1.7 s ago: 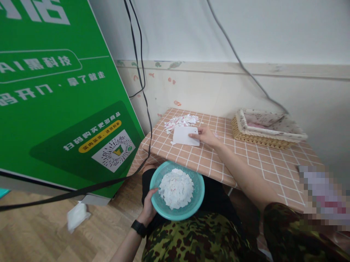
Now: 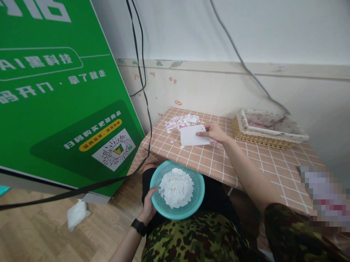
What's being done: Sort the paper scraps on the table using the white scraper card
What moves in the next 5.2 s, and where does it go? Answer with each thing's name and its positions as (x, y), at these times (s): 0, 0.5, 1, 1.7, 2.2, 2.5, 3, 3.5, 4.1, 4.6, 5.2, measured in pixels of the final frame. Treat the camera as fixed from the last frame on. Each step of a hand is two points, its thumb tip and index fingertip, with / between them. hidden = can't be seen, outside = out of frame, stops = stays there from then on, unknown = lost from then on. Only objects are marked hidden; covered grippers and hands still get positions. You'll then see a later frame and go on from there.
white scraper card: (194, 135) (193, 137) (194, 135) (185, 136) (185, 137) (191, 136) (192, 152) (178, 148) (174, 157) (158, 145) (176, 139)
teal plastic colander with white scraps: (177, 190) (177, 190) (177, 190) (177, 190) (178, 190) (177, 189) (167, 185) (163, 181) (163, 180) (166, 184) (178, 195)
left hand: (158, 188)/(162, 187) (158, 188)/(162, 188) (158, 188)/(161, 188) (158, 188)/(162, 187) (158, 188)/(162, 187) (158, 188)/(161, 187) (148, 183)/(150, 182) (143, 174)/(148, 173) (143, 173)/(147, 172) (148, 177)/(151, 177) (159, 186)/(161, 188)
right hand: (198, 135)/(196, 133) (197, 136)/(194, 134) (199, 134)/(197, 132) (190, 136)/(189, 134) (189, 137)/(187, 135) (195, 135)/(194, 134) (198, 157)/(200, 164) (184, 152)/(185, 158) (182, 160)/(179, 159) (166, 154)/(162, 148) (180, 148)/(178, 144)

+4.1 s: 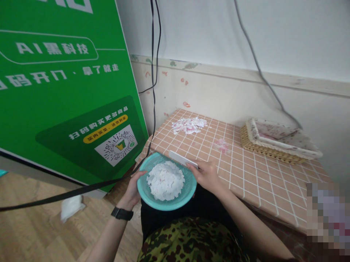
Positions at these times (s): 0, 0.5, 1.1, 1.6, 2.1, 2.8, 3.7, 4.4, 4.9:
white scraper card: (182, 160) (166, 146) (184, 141) (211, 141) (195, 128) (200, 130) (197, 132) (202, 139) (216, 145)
teal plastic colander with white scraps: (167, 182) (169, 187) (180, 200) stops
left hand: (147, 173)/(151, 172) (152, 178)/(155, 178) (162, 188)/(164, 190) (163, 188)/(165, 190) stops
right hand: (191, 164)/(186, 162) (174, 156)/(169, 149) (187, 151)/(185, 147) (214, 150)/(212, 151) (202, 129)/(205, 131) (206, 129)/(210, 132) (205, 131)/(209, 133) (211, 146)/(208, 148) (222, 154)/(219, 152)

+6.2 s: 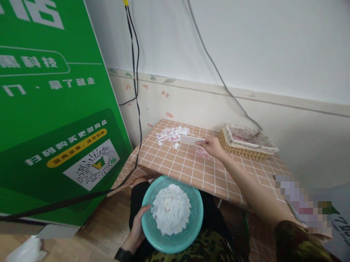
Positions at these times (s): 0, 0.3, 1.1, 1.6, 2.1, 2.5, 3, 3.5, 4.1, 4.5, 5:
small bunch of white paper scraps: (176, 146) (176, 146) (176, 152) (178, 156) (178, 156) (178, 156) (178, 156) (178, 156) (178, 156) (178, 156) (179, 158)

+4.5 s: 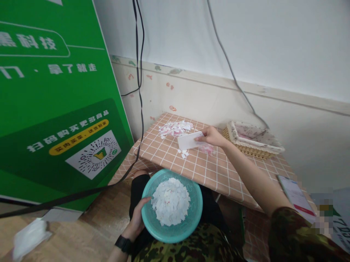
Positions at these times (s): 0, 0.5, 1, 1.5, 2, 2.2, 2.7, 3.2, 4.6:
white scraper card: (190, 140) (194, 145) (196, 153) (202, 155) (200, 159) (197, 162) (198, 157) (192, 156) (196, 162)
teal plastic colander with white scraps: (172, 205) (172, 205) (172, 205) (171, 204) (169, 204) (169, 203) (168, 202) stops
small bunch of white paper scraps: (184, 153) (184, 152) (183, 156) (182, 156) (182, 156) (180, 156) stops
left hand: (151, 197)/(155, 197) (152, 198)/(154, 198) (152, 198)/(155, 198) (150, 199)/(152, 198) (149, 198)/(152, 196) (148, 198)/(150, 196) (146, 195)/(149, 193) (143, 193)/(147, 191) (146, 191)/(147, 191)
right hand: (196, 139)/(200, 141) (200, 147)/(203, 151) (203, 157)/(205, 163) (209, 161)/(207, 164) (208, 166)/(205, 167) (205, 166)/(202, 166) (204, 162)/(202, 165) (200, 160)/(197, 162) (204, 168)/(200, 165)

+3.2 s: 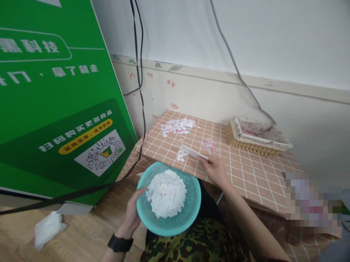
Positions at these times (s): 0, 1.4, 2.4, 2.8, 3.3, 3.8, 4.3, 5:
white scraper card: (194, 154) (198, 160) (186, 164) (193, 135) (189, 135) (188, 137) (189, 143) (191, 148)
small bunch of white paper scraps: (182, 155) (181, 156) (170, 170) hidden hidden hidden hidden hidden
right hand: (202, 158)/(199, 160) (206, 166)/(202, 163) (196, 165)/(191, 164) (200, 136)/(201, 141) (196, 135)/(200, 140) (194, 137)/(199, 141) (196, 142)/(201, 147) (199, 151)/(203, 158)

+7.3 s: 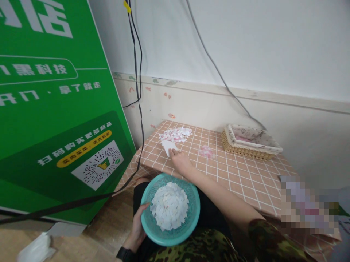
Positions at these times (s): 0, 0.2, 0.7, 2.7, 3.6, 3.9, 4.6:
white scraper card: (170, 148) (175, 146) (193, 148) (203, 135) (191, 132) (190, 132) (189, 136)
teal plastic colander with white scraps: (170, 210) (170, 209) (170, 209) (171, 211) (176, 209) (180, 210) (180, 209)
left hand: (151, 204)/(153, 204) (151, 204)/(154, 204) (151, 205)/(154, 203) (152, 204)/(153, 204) (156, 202)/(159, 202) (159, 201)/(163, 202) (159, 200)/(163, 202)
right hand: (174, 156)/(170, 151) (179, 154)/(175, 149) (197, 158)/(194, 151) (209, 135)/(210, 138) (196, 132)/(199, 136) (195, 133)/(197, 136) (194, 135)/(197, 138)

